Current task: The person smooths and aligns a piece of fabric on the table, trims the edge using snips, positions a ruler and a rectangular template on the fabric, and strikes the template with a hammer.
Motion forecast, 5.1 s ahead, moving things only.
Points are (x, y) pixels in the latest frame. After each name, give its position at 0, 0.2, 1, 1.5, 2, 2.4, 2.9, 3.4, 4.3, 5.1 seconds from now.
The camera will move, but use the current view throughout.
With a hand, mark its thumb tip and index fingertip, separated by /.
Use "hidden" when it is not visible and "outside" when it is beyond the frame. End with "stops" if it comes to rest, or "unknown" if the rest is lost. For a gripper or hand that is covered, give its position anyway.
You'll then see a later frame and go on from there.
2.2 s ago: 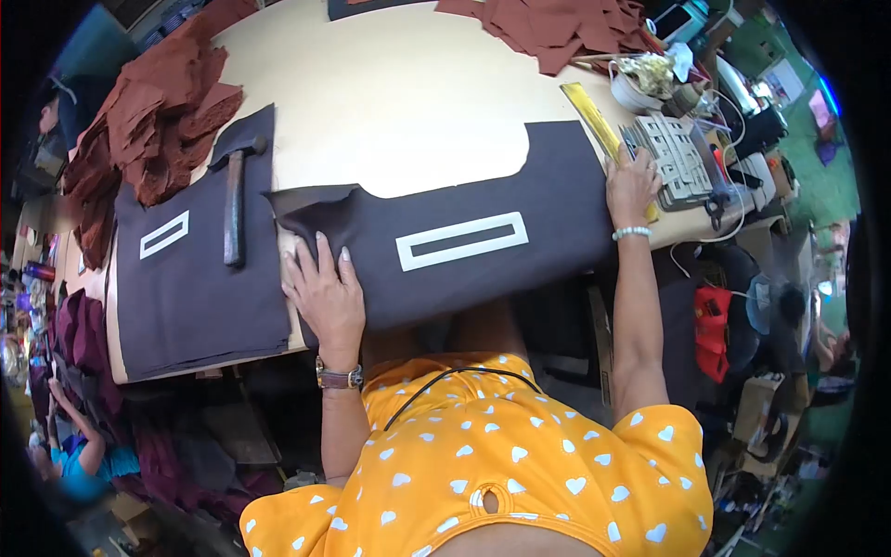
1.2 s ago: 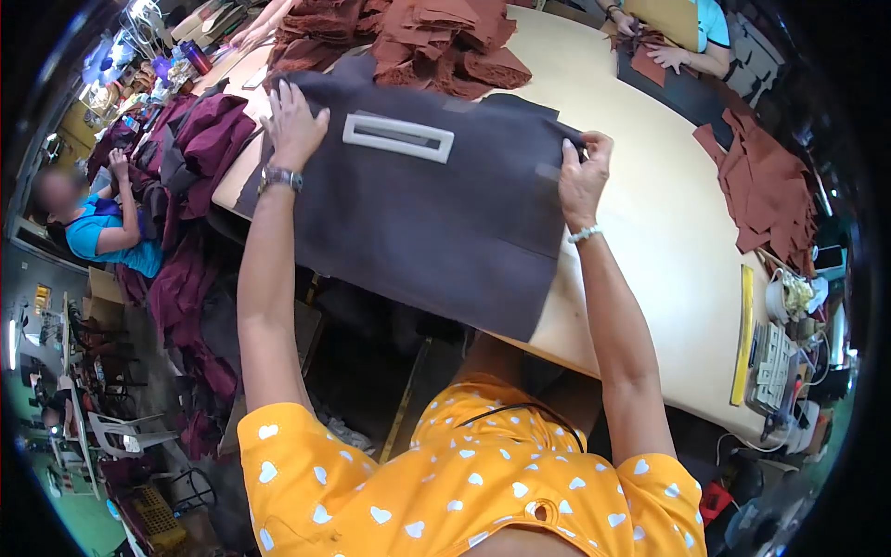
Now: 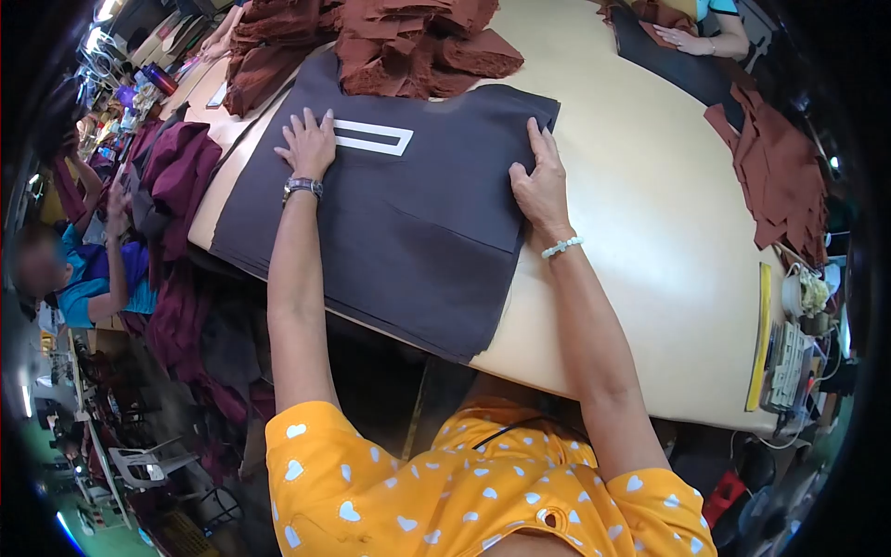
dark fabric panel with white rectangle: (404, 192) (406, 195) (385, 209) (383, 219) (373, 211) (393, 205) (427, 223) stops
hammer: hidden hidden hidden (544, 216) (507, 198) (515, 163) (534, 181) stops
left hand: (331, 114)/(304, 110) (382, 118)/(356, 98) (436, 149)/(400, 117) (432, 158)/(394, 119) (441, 157)/(399, 118) (442, 157)/(399, 118) (424, 149)/(395, 110) (519, 263)/(500, 214) unknown
right hand: (518, 165)/(534, 121) (518, 161)/(536, 118) (514, 149)/(548, 109) (532, 173)/(533, 127) (494, 175)/(499, 148) (437, 264)/(458, 218) (696, 453)/(717, 455) (676, 469)/(686, 467) (685, 470)/(696, 466) (684, 476)/(697, 468)

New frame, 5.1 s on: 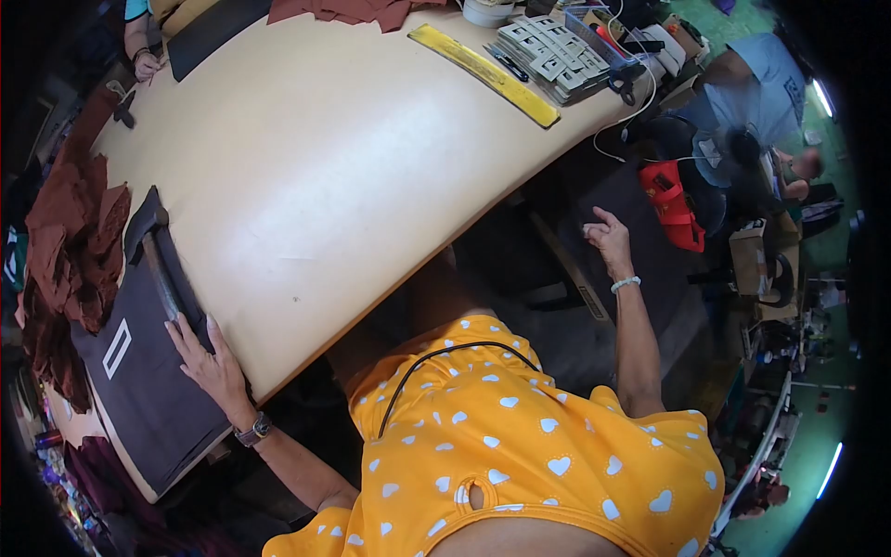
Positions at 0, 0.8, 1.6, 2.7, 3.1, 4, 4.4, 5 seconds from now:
plain dark fabric panel: (640, 265) (642, 265) (423, 320) (187, 32) (221, 148) (238, 289) (243, 262) (253, 244)
right hand: (588, 231)/(593, 209) (599, 218)/(599, 215) (492, 202)/(476, 181) outside (477, 107)/(453, 96) (294, 186)/(279, 178) (285, 480)/(248, 451) (307, 119)/(341, 100)

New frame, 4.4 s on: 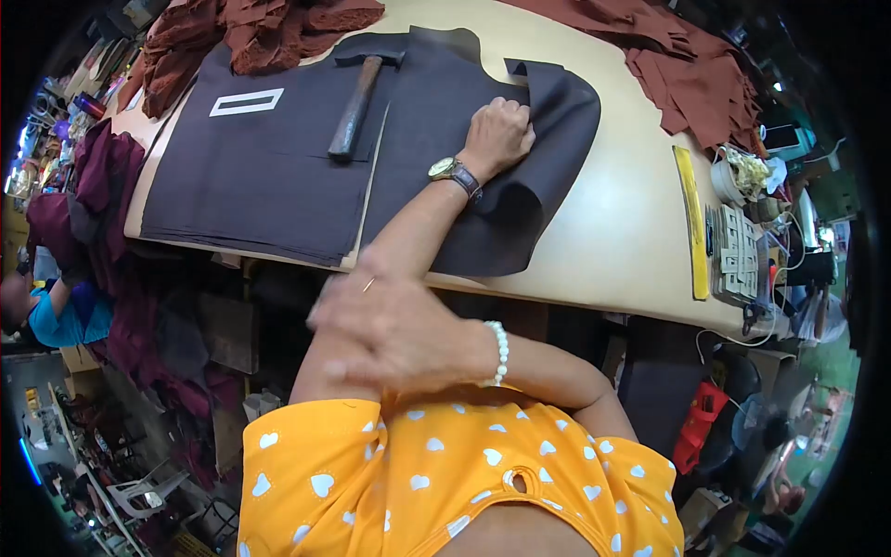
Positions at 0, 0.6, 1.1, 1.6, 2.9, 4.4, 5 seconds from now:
plain dark fabric panel: (480, 174) (510, 173) (522, 172) (519, 169) (522, 175) (512, 178) (510, 184)
left hand: (534, 128)/(516, 123) (493, 101)/(488, 67) (501, 128)/(508, 116) (470, 136)/(471, 118) (463, 169)/(470, 141) (446, 176)/(456, 151) (546, 202)/(558, 179)
right hand: (339, 360)/(326, 305) (591, 135)/(612, 146) (593, 148)/(602, 136) (581, 136)/(614, 129) (590, 146)/(624, 129) (577, 168)/(622, 142) (577, 172)/(621, 143)

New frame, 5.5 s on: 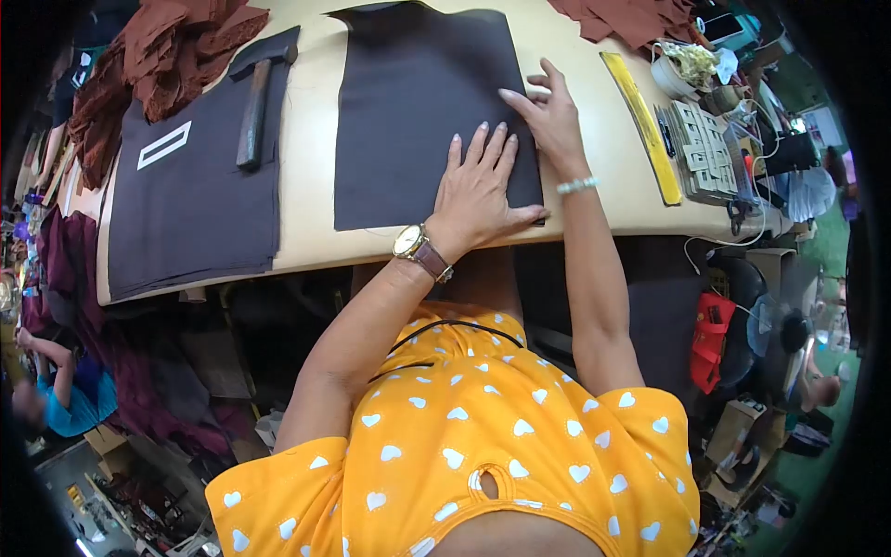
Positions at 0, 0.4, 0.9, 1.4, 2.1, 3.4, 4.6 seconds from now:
plain dark fabric panel: (429, 125) (432, 120) (433, 119) (441, 152) (442, 180) (429, 235) (430, 219)
small thin metal snips: hidden hidden (666, 123) (666, 123) (673, 106) (530, 128) (517, 139)
left hand: (540, 210)/(508, 135) (541, 216)/(512, 137) (543, 214)/(512, 135) (551, 261)/(524, 188) (505, 83)/(508, 79) (496, 135)/(498, 107) (502, 147)/(510, 99)
right hand: (502, 93)/(542, 66) (551, 200)/(541, 159) (528, 63)/(525, 37) (518, 92)/(530, 55) (657, 107)/(655, 113) (537, 145)/(519, 133) (526, 153)/(527, 120)

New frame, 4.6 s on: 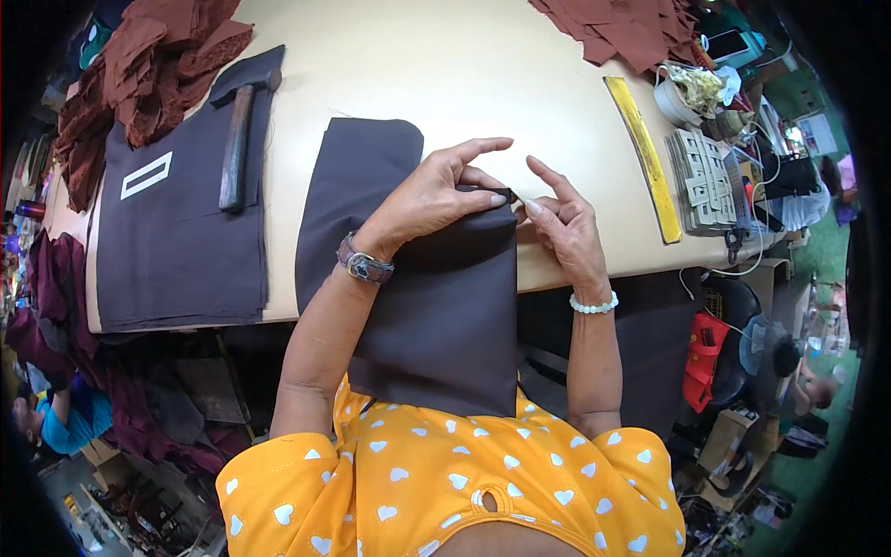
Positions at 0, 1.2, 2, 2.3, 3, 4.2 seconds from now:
plain dark fabric panel: (425, 278) (403, 284) (355, 288) (337, 298) (333, 277) (433, 271)
left hand: (502, 202)/(512, 143) (488, 171)/(514, 142) (313, 260)/(295, 257) (280, 282)/(267, 272) (344, 278)/(303, 232) (299, 236)/(286, 192)
right hand: (527, 205)/(529, 163) (490, 207)/(531, 151) (464, 258)/(465, 239) (383, 265)/(378, 242) (333, 282)/(361, 253) (615, 179)/(642, 156)

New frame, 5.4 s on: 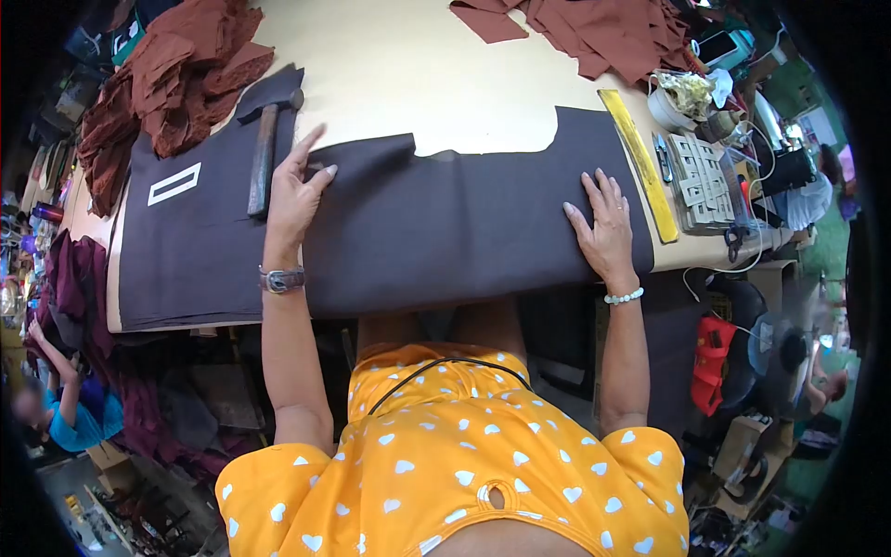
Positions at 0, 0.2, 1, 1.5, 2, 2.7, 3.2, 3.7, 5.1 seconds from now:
yellow ruler: (642, 163) (642, 163) (641, 162) (668, 144) (482, 194) (470, 188) stops
left hand: (329, 170)/(316, 130) (308, 160)/(305, 110) unknown

